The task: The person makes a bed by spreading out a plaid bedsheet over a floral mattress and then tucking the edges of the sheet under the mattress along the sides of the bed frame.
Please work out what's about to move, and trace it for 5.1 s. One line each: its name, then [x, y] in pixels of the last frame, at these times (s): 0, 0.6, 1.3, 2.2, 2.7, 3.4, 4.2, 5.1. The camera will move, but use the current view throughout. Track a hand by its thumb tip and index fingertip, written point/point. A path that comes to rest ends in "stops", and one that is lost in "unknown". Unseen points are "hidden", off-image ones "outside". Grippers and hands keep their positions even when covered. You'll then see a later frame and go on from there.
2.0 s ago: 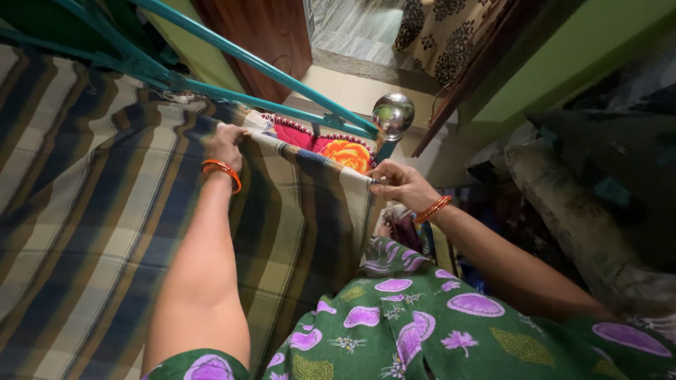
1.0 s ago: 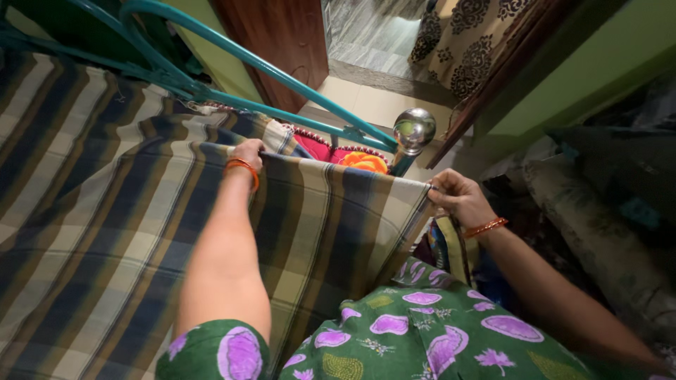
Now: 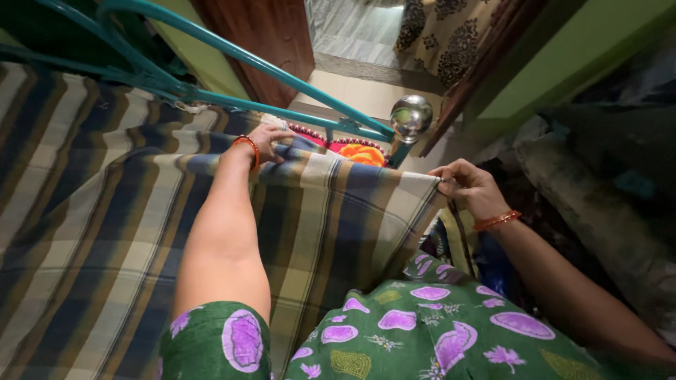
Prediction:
plaid bedsheet: [158, 232] [199, 207] [199, 202] [221, 250] [180, 241] [180, 243] [192, 240] [190, 242]
left hand: [280, 154]/[283, 127] [278, 177]/[284, 146] [281, 201]/[291, 164] [239, 158]/[240, 151] [263, 163]/[263, 158] [276, 186]/[278, 177] [271, 185]/[276, 180] [283, 167]/[277, 175]
right hand: [440, 184]/[445, 185] [435, 167]/[440, 162] [430, 173]/[437, 170] [395, 198]/[395, 200] [403, 180]/[403, 180] [382, 208]/[387, 201] [375, 213]/[377, 212] [398, 184]/[403, 159]

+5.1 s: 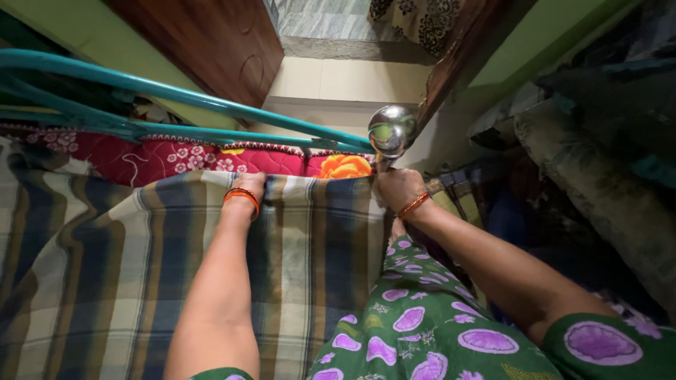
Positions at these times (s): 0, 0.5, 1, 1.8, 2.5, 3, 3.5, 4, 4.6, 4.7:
plaid bedsheet: [169, 274] [171, 271] [167, 271] [182, 268] [166, 277] [151, 281] [158, 279] [152, 277] [169, 265] [171, 264]
left hand: [260, 175]/[255, 183] [254, 173]/[255, 170] [241, 152]/[238, 151] [278, 178]/[282, 157] [240, 175]/[247, 158] [252, 185]/[258, 184] [259, 190]/[260, 183] [240, 152]/[236, 147] [260, 157]/[253, 141] [265, 168]/[263, 154]
right hand: [384, 180]/[387, 152] [384, 176]/[386, 157] [358, 163]/[362, 158] [373, 183]/[362, 168] [359, 209]/[354, 202] [342, 197]/[347, 191] [360, 200]/[362, 191] [367, 174]/[371, 168] [360, 187]/[359, 169] [364, 194]/[359, 169]

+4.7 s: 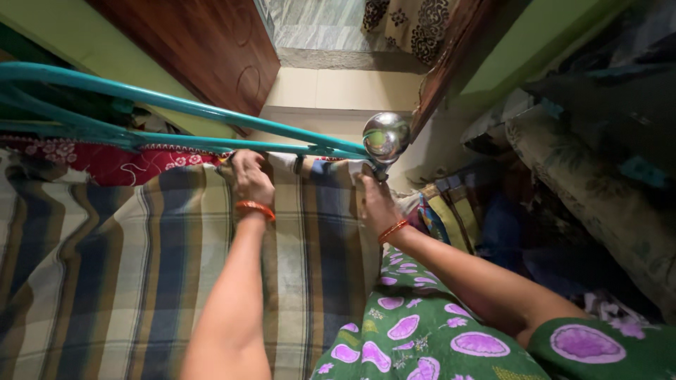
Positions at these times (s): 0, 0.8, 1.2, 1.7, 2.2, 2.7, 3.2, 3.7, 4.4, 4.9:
plaid bedsheet: [174, 274] [184, 271] [190, 268] [185, 264] [193, 256] [191, 262] [187, 258] [163, 271] [142, 273] [104, 275]
left hand: [265, 175]/[263, 161] [321, 205]/[338, 179] [328, 198]/[333, 172] [316, 197]/[343, 170] [351, 195]/[357, 180] [326, 182]/[329, 178] [330, 189]/[333, 176] [324, 195]/[339, 180] [290, 237]/[273, 184] [208, 185]/[215, 177]
right hand: [365, 198]/[360, 173] [340, 193]/[334, 173] [348, 214]/[357, 160] [357, 203]/[356, 184] [370, 189]/[368, 182] [356, 194]/[361, 172] [363, 181]/[363, 182] [337, 210]/[332, 198] [316, 243]/[297, 181] [297, 216]/[297, 205]

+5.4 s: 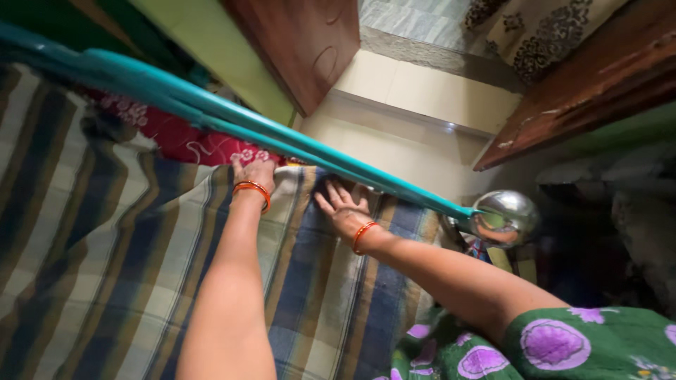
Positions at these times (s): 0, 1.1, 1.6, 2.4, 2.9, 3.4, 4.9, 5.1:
plaid bedsheet: [164, 253] [164, 262] [167, 249] [169, 249] [179, 258] [175, 272] [177, 316] [155, 327]
left hand: [263, 174]/[270, 172] [253, 182]/[251, 181] [262, 196]/[265, 192] [261, 137]/[262, 136] [302, 186]/[308, 171] [301, 199]/[303, 176] [368, 278]/[372, 250] [317, 293]/[310, 265]
right hand: [339, 227]/[316, 193] [334, 219]/[313, 205] [341, 217]/[314, 194] [336, 224]/[310, 187] [342, 239]/[304, 190] [340, 249]/[302, 205] [392, 260]/[389, 215] [397, 298]/[382, 263]

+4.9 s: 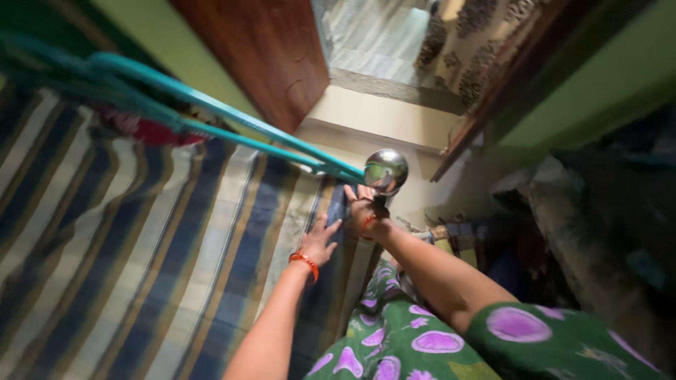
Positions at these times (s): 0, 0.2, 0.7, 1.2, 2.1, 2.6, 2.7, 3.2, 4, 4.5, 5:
plaid bedsheet: [164, 253] [145, 260] [142, 296] [169, 273] [173, 269] [166, 278] [165, 282] [159, 291] [166, 308] [148, 309] [147, 322]
left hand: [333, 247]/[337, 221] [288, 259]/[282, 232] [335, 305]/[335, 281] [341, 331]/[335, 305] [364, 216]/[352, 209] [327, 222]/[330, 208] [333, 221]/[336, 206] [392, 254]/[387, 245] [339, 291]/[336, 277] [347, 292]/[343, 277] [328, 305]/[323, 290]
right hand: [349, 223]/[347, 184] [352, 253]/[338, 219] [357, 277]/[346, 256] [400, 224]/[407, 206] [373, 259]/[368, 244] [378, 222]/[368, 209] [378, 214]/[370, 206] [404, 213]/[400, 215] [386, 220]/[379, 193] [353, 211]/[347, 188] [356, 237]/[331, 218]

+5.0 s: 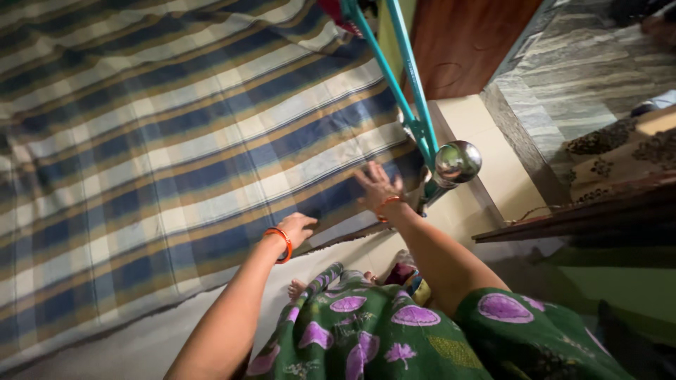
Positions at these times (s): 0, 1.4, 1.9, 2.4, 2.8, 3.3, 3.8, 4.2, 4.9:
plaid bedsheet: [180, 142] [125, 139] [106, 126] [142, 113] [131, 95] [117, 131] [106, 117] [95, 131] [93, 132]
left hand: [311, 232]/[314, 220] [230, 231]/[230, 221] [205, 215]/[207, 207] [223, 246]/[216, 214] [216, 237]/[200, 209] [233, 255]/[216, 230] [235, 249]/[223, 222] [233, 250]/[232, 231] [169, 256]/[162, 237]
right hand: [366, 197]/[357, 169] [309, 212]/[307, 205] [273, 202]/[275, 190] [282, 222]/[264, 213] [304, 207]/[275, 186] [299, 199]/[272, 184] [288, 193]/[262, 166] [284, 183]/[264, 154] [237, 217]/[236, 211]

